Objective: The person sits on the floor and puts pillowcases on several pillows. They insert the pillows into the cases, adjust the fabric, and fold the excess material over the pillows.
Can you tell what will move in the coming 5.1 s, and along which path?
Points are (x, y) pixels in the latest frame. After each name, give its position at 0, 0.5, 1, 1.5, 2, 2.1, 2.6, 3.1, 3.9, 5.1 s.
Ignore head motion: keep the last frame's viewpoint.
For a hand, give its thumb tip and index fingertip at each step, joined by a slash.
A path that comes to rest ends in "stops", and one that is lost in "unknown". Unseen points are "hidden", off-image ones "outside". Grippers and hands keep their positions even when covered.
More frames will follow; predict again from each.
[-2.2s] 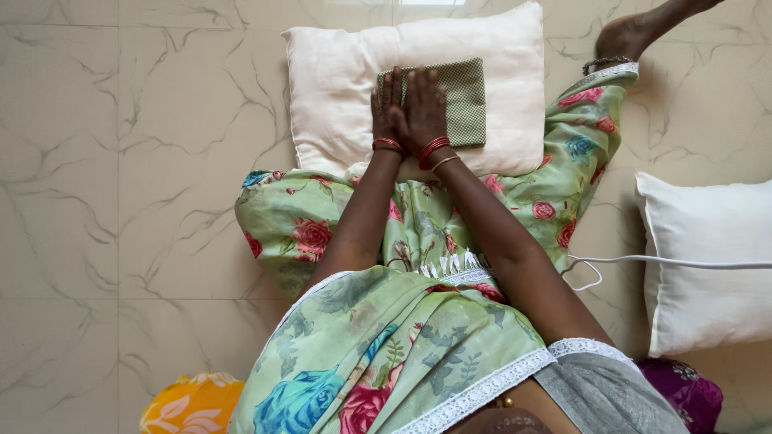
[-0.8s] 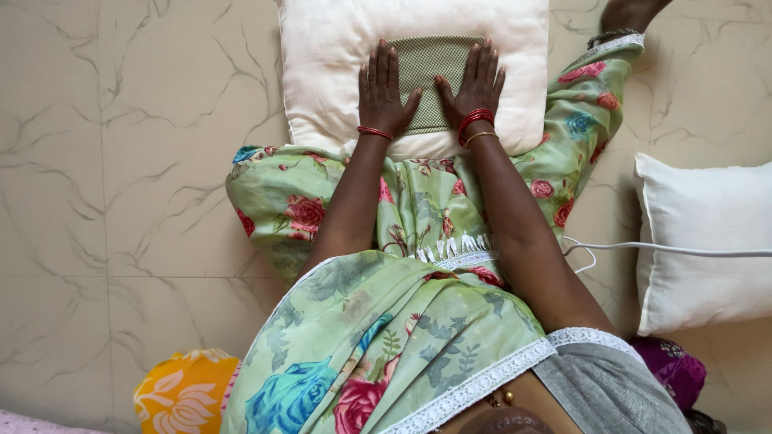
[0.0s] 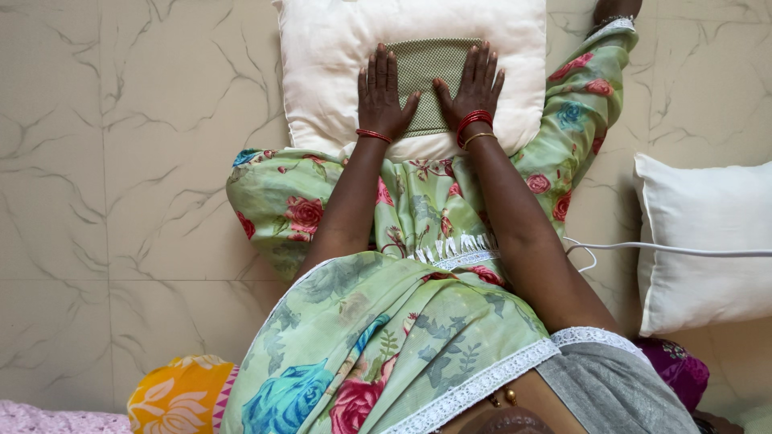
cream pillow: (414, 69) (414, 69) (414, 69) (414, 69) (414, 69) (414, 69) (406, 72) (406, 72) (409, 75) (520, 105)
folded green pillowcase: (431, 84) (431, 84) (431, 84) (431, 84) (431, 84) (431, 84) (431, 84) (431, 84) (435, 82) (560, 91)
left hand: (416, 93)/(388, 53) (418, 92)/(388, 53) (417, 92)/(388, 52) (411, 88)/(381, 52) (398, 89)/(376, 57) (396, 91)/(371, 58) (374, 103)/(349, 72) (373, 104)/(349, 73) (325, 94)/(272, 97) (432, 129)/(405, 101)
right hand: (435, 80)/(477, 45) (436, 79)/(477, 45) (434, 79)/(477, 45) (435, 79)/(481, 47) (449, 81)/(495, 58) (453, 83)/(498, 62) (457, 90)/(502, 69) (456, 91)/(501, 71) (469, 106)/(537, 89) (650, 120)/(680, 112)

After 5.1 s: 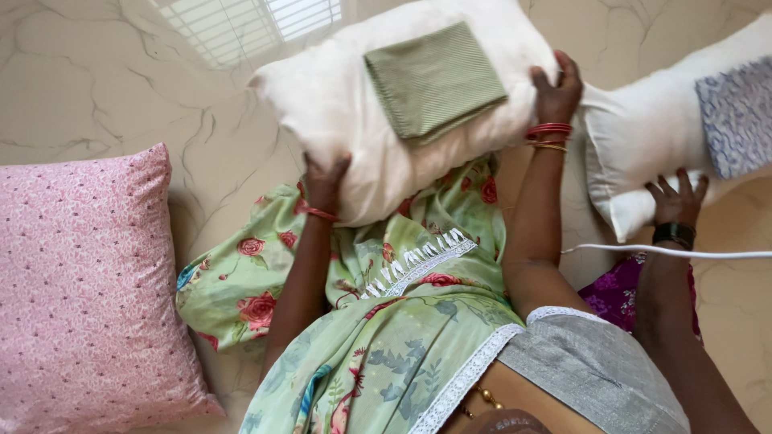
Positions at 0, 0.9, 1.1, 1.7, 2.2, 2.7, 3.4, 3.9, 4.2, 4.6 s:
cream pillow: (408, 106) (539, 81) (582, 73) (546, 98) stops
folded green pillowcase: (434, 82) (590, 68) (622, 65) (604, 72) stops
pink patterned pillowcase: (87, 295) (87, 295) (87, 295) (87, 295) (87, 295) (68, 308) (104, 203) (260, 103) (307, 76) (326, 69)
left hand: (347, 156)/(316, 141) (359, 194)/(332, 172) (370, 203)/(357, 181) (366, 197)/(365, 205) (383, 203)/(371, 208) (178, 228)/(148, 233) (159, 230)/(135, 254) (302, 181)/(298, 181) (289, 174)/(277, 170) (342, 209)/(336, 195)
right hand: (534, 69)/(555, 52) (491, 91)/(498, 62) (528, 110)/(533, 95) (388, 172)/(405, 172) (391, 177)/(400, 173) (393, 175)/(387, 177) (381, 177)/(389, 175) (383, 174)/(401, 172) (382, 172)/(399, 169) (377, 172)/(378, 163)

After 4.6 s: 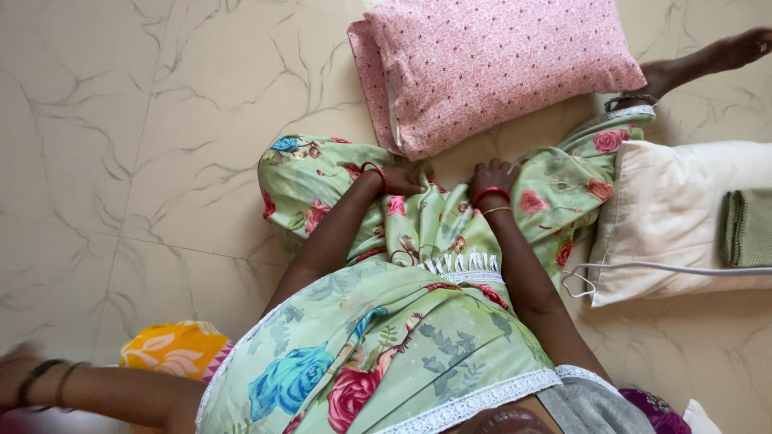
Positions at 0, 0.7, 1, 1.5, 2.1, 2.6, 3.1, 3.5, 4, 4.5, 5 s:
pink patterned pillowcase: (497, 66) (497, 66) (499, 60) (499, 64) (501, 67) (501, 71) (503, 66) (510, 74) (502, 80) (502, 85) (499, 77)
white pillow: hidden hidden hidden hidden hidden (429, 143) (424, 144) (434, 150) (439, 162) (429, 165) (425, 159)
left hand: (422, 190)/(420, 175) (418, 192)/(415, 184) (413, 152)/(410, 151) (403, 136)/(396, 129) (421, 153)/(424, 149) (416, 139)/(421, 139) (422, 146)/(426, 149) (438, 178)/(437, 183) (404, 131)/(392, 121) (383, 110)/(384, 102) (433, 122)/(409, 87)
right hand: (473, 179)/(477, 173) (425, 206)/(430, 211) (433, 193)/(436, 188) (475, 176)/(489, 193) (429, 175)/(440, 153) (471, 155)/(473, 153) (444, 171)/(452, 152) (442, 175)/(458, 141) (465, 182)/(464, 167) (488, 174)/(479, 175) (444, 190)/(447, 183)

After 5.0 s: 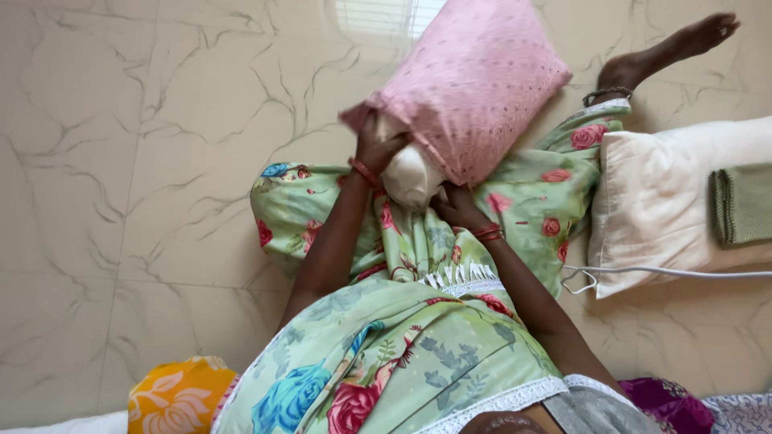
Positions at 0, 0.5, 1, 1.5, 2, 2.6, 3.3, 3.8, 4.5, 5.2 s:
pink patterned pillowcase: (473, 84) (500, 116) (491, 125) (486, 130) (518, 127) (469, 107) (437, 67) (448, 59) (494, 87) (461, 90)
white pillow: (410, 171) (354, 136) (355, 148) (351, 147) (411, 151) (337, 106) (321, 80) (327, 79) (391, 97) (356, 85)
left hand: (414, 135)/(386, 103) (420, 184)/(422, 162) (406, 211)/(401, 187) (413, 201)/(415, 188) (383, 178)/(375, 159) (282, 77)/(302, 74) (336, 122)/(316, 119) (348, 140)/(335, 113) (302, 123)/(296, 106) (385, 141)/(362, 94)
right hand: (433, 199)/(435, 192) (436, 180)/(452, 151) (419, 180)/(418, 167) (423, 194)/(426, 185) (520, 137)/(525, 135) (479, 86)/(506, 53) (409, 155)/(414, 127) (362, 140)/(377, 145) (513, 141)/(517, 143) (514, 151)/(515, 157)

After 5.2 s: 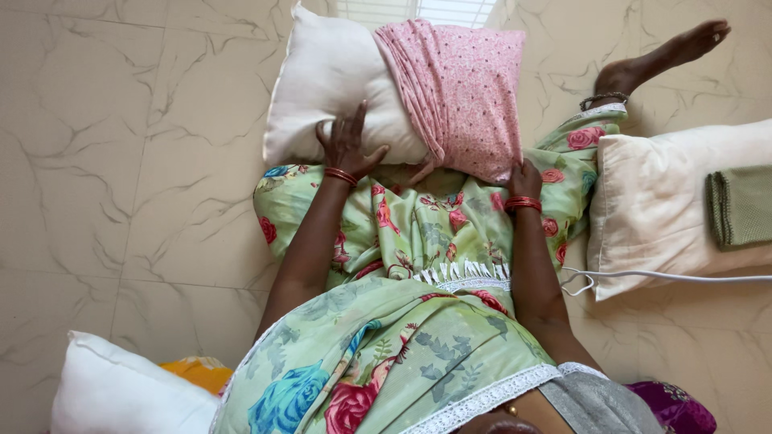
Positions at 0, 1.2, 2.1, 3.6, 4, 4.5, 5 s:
pink patterned pillowcase: (461, 99) (463, 135) (555, 148) (532, 179) (540, 191) (516, 222) (509, 194)
white pillow: (356, 96) (352, 135) (378, 126) (429, 97) (443, 101) (456, 98) (456, 98)
left hand: (385, 151)/(362, 106) (376, 72)/(370, 61) (324, 97)/(294, 97) (339, 141)/(336, 112) (344, 125)/(318, 93) (455, 240)/(476, 228) (460, 232)/(464, 211)
right hand: (515, 159)/(516, 164) (535, 132)/(545, 115) (769, 198)/(747, 180) (566, 181)/(573, 174) (571, 162)/(584, 148) (523, 283)/(523, 269) (456, 226)/(474, 216)

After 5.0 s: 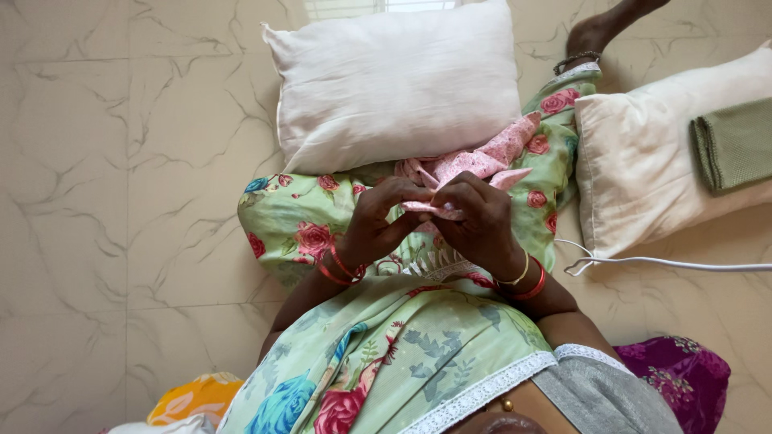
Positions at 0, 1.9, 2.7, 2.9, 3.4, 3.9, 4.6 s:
pink patterned pillowcase: (470, 171) (428, 81) (388, 83) (387, 79) (408, 75) (386, 87) (342, 90)
left hand: (430, 216)/(429, 194) (277, 147)/(286, 144) (231, 160)/(238, 155) (231, 156)/(239, 152) (248, 164)/(253, 159) (273, 163)/(269, 160) (299, 165)/(306, 155)
right hand: (423, 211)/(438, 198) (366, 21)/outside (541, 136)/(545, 130) (535, 138)/(541, 132) (598, 101)/(609, 92) (531, 61)/(530, 53) (303, 174)/(286, 153)

